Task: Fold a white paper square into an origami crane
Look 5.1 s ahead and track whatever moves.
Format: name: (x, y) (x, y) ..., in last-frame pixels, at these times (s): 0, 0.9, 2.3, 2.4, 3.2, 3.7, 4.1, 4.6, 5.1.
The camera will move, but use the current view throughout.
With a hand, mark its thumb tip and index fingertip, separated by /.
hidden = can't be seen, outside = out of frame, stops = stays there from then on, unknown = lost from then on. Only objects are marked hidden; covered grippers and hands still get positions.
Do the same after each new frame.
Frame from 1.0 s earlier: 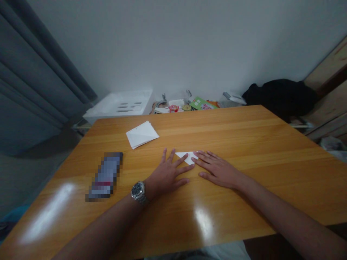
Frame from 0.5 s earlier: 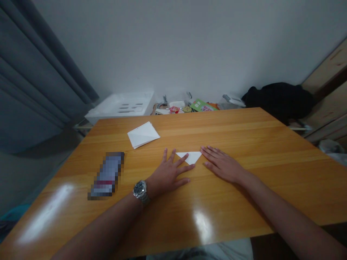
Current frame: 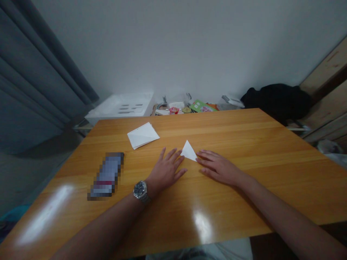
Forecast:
small folded white origami paper: (189, 152) (189, 165) (189, 165) (190, 165) (190, 157) (191, 159) (187, 163) (186, 166) (186, 167)
left hand: (187, 170)/(186, 158) (187, 173)/(190, 163) (189, 171)/(190, 164) (188, 168)/(189, 164) (184, 163)/(184, 159) (187, 164)/(185, 163) (183, 161)/(182, 159) (184, 163)/(185, 161) (182, 163)/(188, 159)
right hand: (203, 172)/(196, 161) (200, 169)/(192, 164) (195, 165)/(192, 165) (194, 165)/(192, 166) (195, 170)/(189, 163) (195, 167)/(190, 164) (195, 167)/(194, 166) (194, 168)/(193, 167) (193, 170)/(191, 168)

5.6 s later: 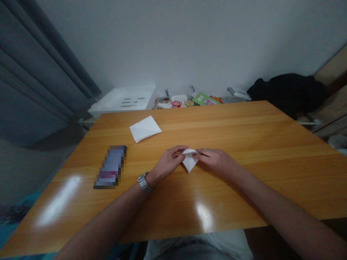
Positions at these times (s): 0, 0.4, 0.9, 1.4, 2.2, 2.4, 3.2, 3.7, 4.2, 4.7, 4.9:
small folded white origami paper: (189, 160) (187, 162) (184, 159) (188, 163) (191, 168) (192, 169) (193, 171) (191, 168) (188, 166) (190, 163) (194, 170)
left hand: (184, 156)/(189, 149) (184, 149)/(184, 153) (182, 150)/(181, 148) (188, 155)/(185, 147) (190, 154)/(187, 157) (191, 155)/(189, 158) (192, 157)/(191, 160) (190, 152)/(188, 156) (188, 150)/(186, 154) (188, 154)/(187, 157) (193, 159)/(191, 162)
right hand: (202, 160)/(194, 158) (199, 164)/(192, 162) (200, 162)/(192, 162) (194, 158)/(192, 158) (194, 159)/(191, 160) (194, 159)/(192, 162) (194, 159)/(193, 163) stops

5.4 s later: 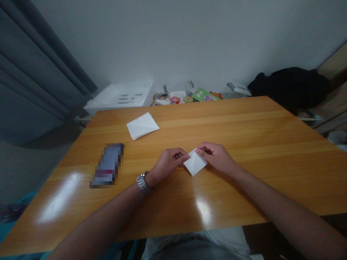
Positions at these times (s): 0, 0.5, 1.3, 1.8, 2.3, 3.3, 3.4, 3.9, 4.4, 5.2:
small folded white origami paper: (195, 162) (191, 160) (194, 155) (192, 155) (192, 155) (196, 155) stops
left hand: (190, 156)/(187, 161) (184, 151)/(187, 150) (190, 167)/(195, 156) (190, 163)/(192, 156) (190, 160)/(192, 156) (194, 173)/(199, 162) stops
right hand: (197, 150)/(196, 155) (197, 152)/(196, 154) (201, 153)/(196, 149) (202, 161)/(195, 157) (200, 158)/(196, 156) (200, 150)/(200, 151) (200, 150)/(200, 151) (201, 149)/(202, 152) stops

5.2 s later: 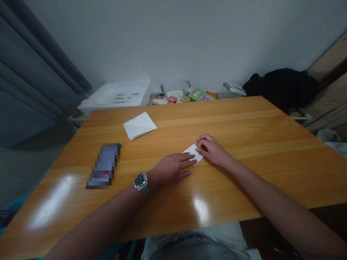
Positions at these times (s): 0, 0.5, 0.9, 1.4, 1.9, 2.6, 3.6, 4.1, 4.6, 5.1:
small folded white origami paper: (194, 154) (194, 154) (193, 154) (194, 154) (195, 156) (191, 152) (189, 154) (186, 157) stops
left hand: (191, 173)/(197, 163) (190, 174)/(198, 163) (190, 178)/(198, 166) (191, 180)/(197, 162) (192, 181)/(198, 166) (186, 165)/(192, 156) (182, 159)/(184, 156) (184, 154)/(182, 156) (183, 153)/(180, 154) (184, 152)/(182, 153)
right hand: (197, 148)/(201, 151) (198, 148)/(199, 150) (197, 148)/(199, 150) (196, 156)/(198, 149) (200, 145)/(201, 144) (197, 156)/(190, 151) (195, 161)/(189, 155) (193, 166)/(186, 157) (193, 164)/(185, 157) (193, 163)/(186, 161)

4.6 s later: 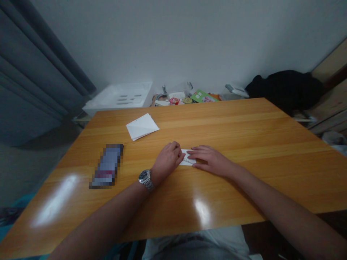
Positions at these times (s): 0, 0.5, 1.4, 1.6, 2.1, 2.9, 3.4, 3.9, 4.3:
left hand: (184, 154)/(181, 156) (186, 154)/(184, 154) (188, 161)/(189, 157) (188, 162)/(191, 155) (189, 165)/(191, 154) (187, 161)/(189, 155) (187, 161)/(190, 155) (190, 165)/(192, 156) (190, 165)/(192, 156)
right hand: (194, 166)/(187, 159) (194, 164)/(188, 162) (198, 158)/(192, 156) (199, 158)/(192, 154) (200, 155)/(192, 150) (201, 154)/(194, 145) (198, 161)/(190, 149) (199, 159)/(191, 146) (200, 155)/(192, 142)

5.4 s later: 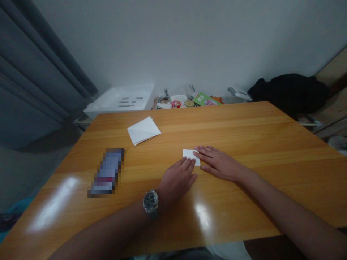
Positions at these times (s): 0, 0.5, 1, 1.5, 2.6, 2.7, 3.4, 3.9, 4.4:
left hand: (197, 175)/(195, 161) (197, 176)/(196, 161) (199, 178)/(195, 161) (200, 179)/(196, 161) (196, 178)/(195, 162) (196, 177)/(195, 162) (194, 176)/(195, 163) (191, 169)/(192, 164) (193, 170)/(194, 165)
right hand: (202, 168)/(194, 154) (202, 170)/(194, 155) (202, 162)/(196, 148) (201, 169)/(193, 153) (199, 168)/(192, 154) (199, 167)/(192, 153) (201, 161)/(196, 148) (200, 169)/(194, 155) (198, 169)/(193, 162)

